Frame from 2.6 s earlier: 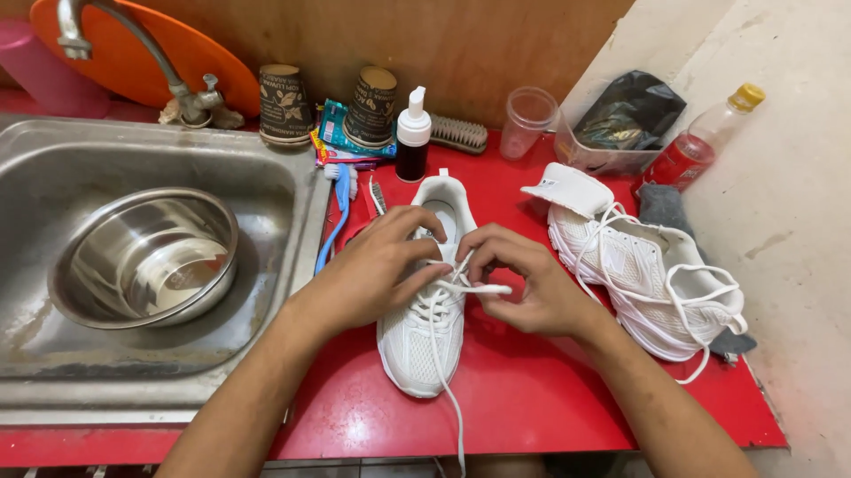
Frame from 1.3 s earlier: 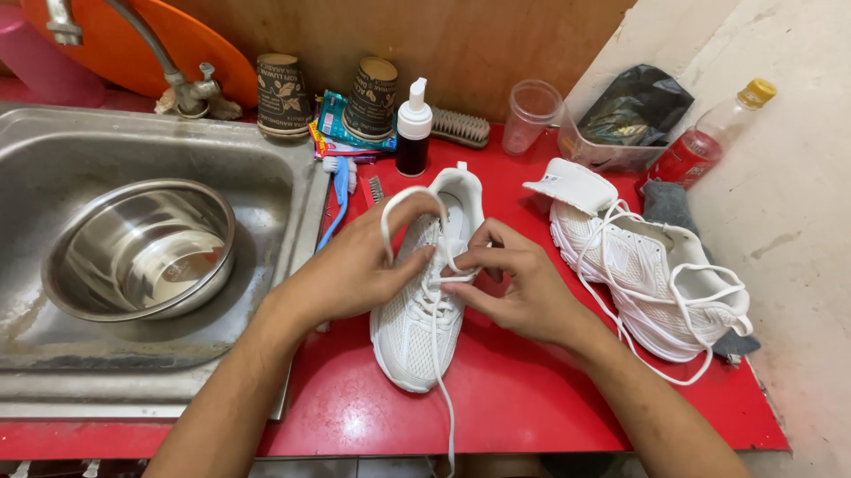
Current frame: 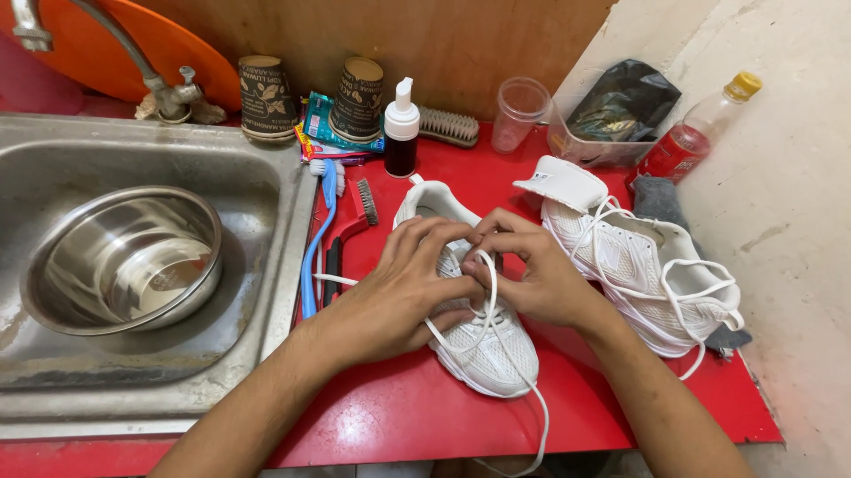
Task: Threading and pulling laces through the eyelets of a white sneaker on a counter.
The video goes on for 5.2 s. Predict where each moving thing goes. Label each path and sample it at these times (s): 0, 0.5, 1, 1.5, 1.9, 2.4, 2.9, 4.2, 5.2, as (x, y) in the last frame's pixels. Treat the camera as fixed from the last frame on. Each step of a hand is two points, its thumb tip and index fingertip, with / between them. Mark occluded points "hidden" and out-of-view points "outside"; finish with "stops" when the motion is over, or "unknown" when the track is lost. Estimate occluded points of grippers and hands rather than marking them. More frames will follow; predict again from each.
left hand: (472, 315)/(473, 298) (472, 312)/(463, 298) (463, 291)/(465, 269) (471, 307)/(469, 300) (475, 317)/(462, 308) (462, 316)/(458, 287) (459, 296)/(460, 280) (471, 324)/(471, 314) (458, 267)/(463, 216)
right hand: (463, 266)/(469, 271) (471, 283)/(477, 284) (474, 282)/(483, 285) (477, 283)/(476, 278) (475, 283)/(477, 277) (478, 292)/(474, 290) (472, 301)/(471, 294) (476, 300)/(473, 296) (492, 218)/(474, 227)

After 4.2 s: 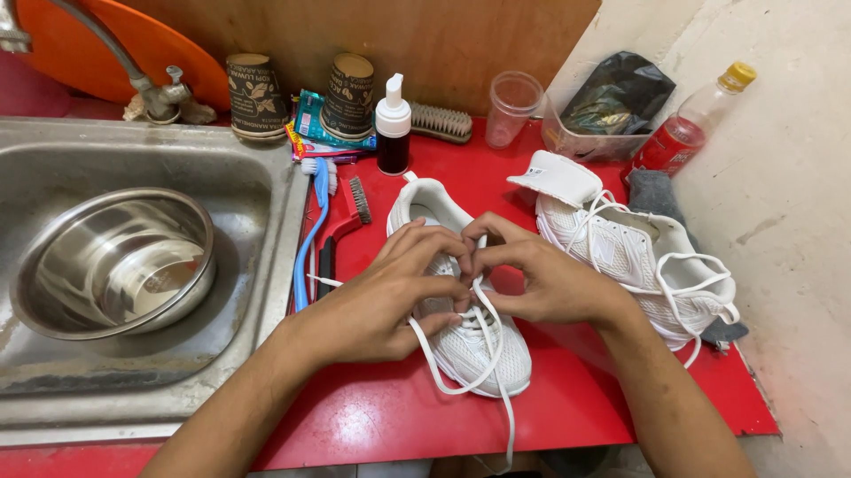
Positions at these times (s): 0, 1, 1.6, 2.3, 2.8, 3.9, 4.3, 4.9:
white sneaker: (461, 292) (462, 290) (450, 286) (446, 296) (454, 274) (461, 259) stops
white shoelace: (480, 315) (481, 308) (470, 255) (456, 300) (456, 300) (459, 271) stops
left hand: (464, 322)/(464, 312) (451, 265)/(455, 213) (445, 222)/(467, 183) (457, 245)/(473, 201) (443, 283)/(473, 245) (431, 250)/(437, 243) (450, 276)/(459, 266) (443, 266)/(448, 257)
right hand: (469, 298)/(466, 294) (484, 214)/(467, 224) (614, 166)/(619, 142) (462, 260)/(455, 193) (476, 231)/(475, 219) (492, 220)/(492, 216) (488, 223)/(488, 218) (489, 228)/(486, 217)

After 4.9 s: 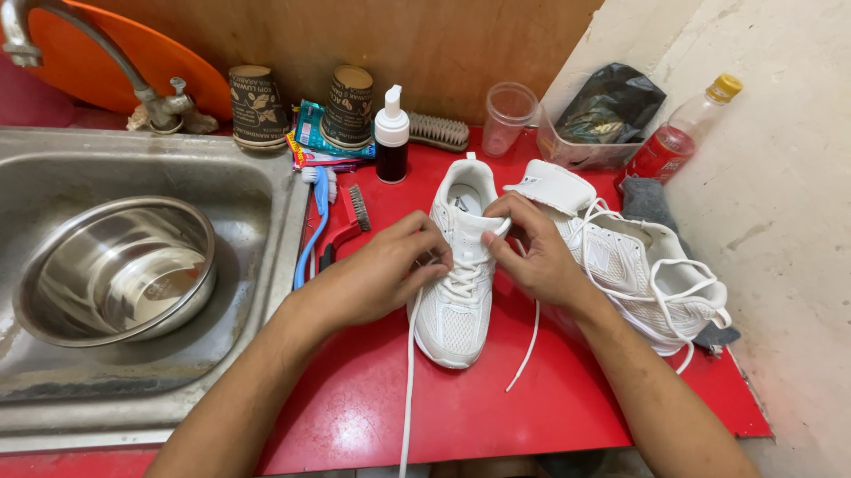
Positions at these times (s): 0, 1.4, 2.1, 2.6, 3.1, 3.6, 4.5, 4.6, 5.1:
white shoelace: (459, 276) (457, 271) (464, 270) (460, 271) (447, 262) (444, 264) (450, 267) stops
left hand: (441, 271)/(445, 262) (440, 267)/(454, 251) (469, 268)/(467, 262) (445, 271)/(448, 261) (420, 196)/(437, 185) (378, 174)/(389, 166) (433, 226)/(450, 220) (428, 221)/(444, 216) (441, 242)/(451, 236)
right hand: (485, 234)/(483, 223) (496, 205)/(489, 204) (477, 219)/(471, 217) (505, 198)/(515, 200) (451, 263)/(454, 262) (457, 264)/(457, 257) (460, 264)/(459, 257) (463, 265)/(462, 260) (471, 260)/(470, 261)

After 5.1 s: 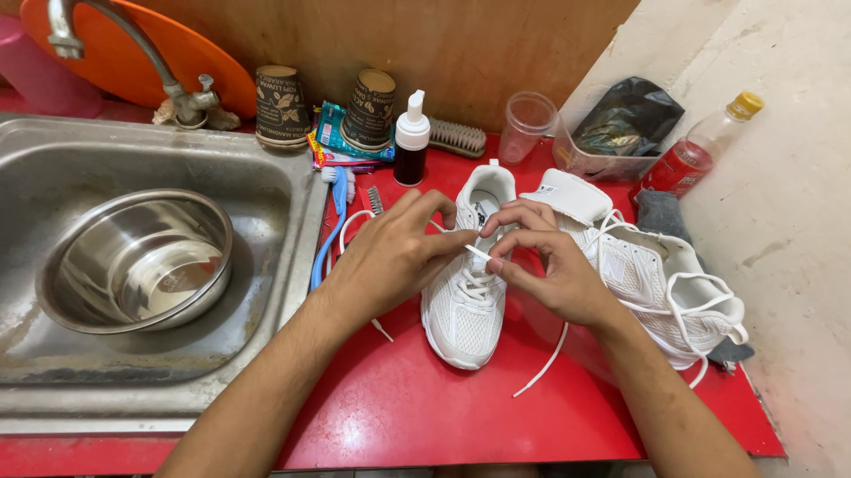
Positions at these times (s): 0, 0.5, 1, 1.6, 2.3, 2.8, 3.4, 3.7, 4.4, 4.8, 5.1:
left hand: (460, 247)/(471, 241) (460, 239)/(472, 232) (469, 237)/(482, 230) (462, 231)/(475, 223) (448, 219)/(460, 211) (454, 226)/(463, 221) (431, 214)/(447, 204) (447, 243)/(467, 229) (454, 254)/(469, 246) (450, 252)/(461, 244) (459, 258)/(467, 252)
right hand: (488, 266)/(487, 267) (475, 258)/(473, 265) (471, 269)/(474, 265) (476, 270)/(475, 267) (473, 290)/(477, 294) (479, 268)/(470, 276) (526, 241)/(513, 256) (536, 215)/(521, 195) (482, 259)/(471, 255) stops

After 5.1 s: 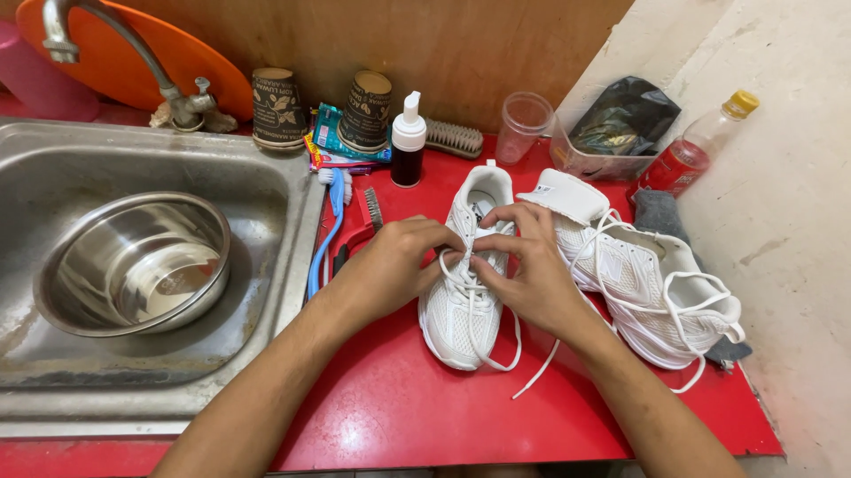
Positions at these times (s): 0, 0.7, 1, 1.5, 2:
white sneaker: (465, 271) (468, 268) (469, 269) (464, 269) (452, 290)
white shoelace: (468, 281) (487, 256) (479, 271) (480, 263) (464, 297)
left hand: (455, 258)/(463, 252) (453, 247)/(449, 244) (452, 250)/(453, 248) (443, 281)/(449, 266) (447, 282)/(455, 267)
right hand: (473, 262)/(467, 253) (663, 178)/(670, 185) (497, 252)/(511, 261) (641, 161)/(631, 205) (455, 308)/(459, 285)

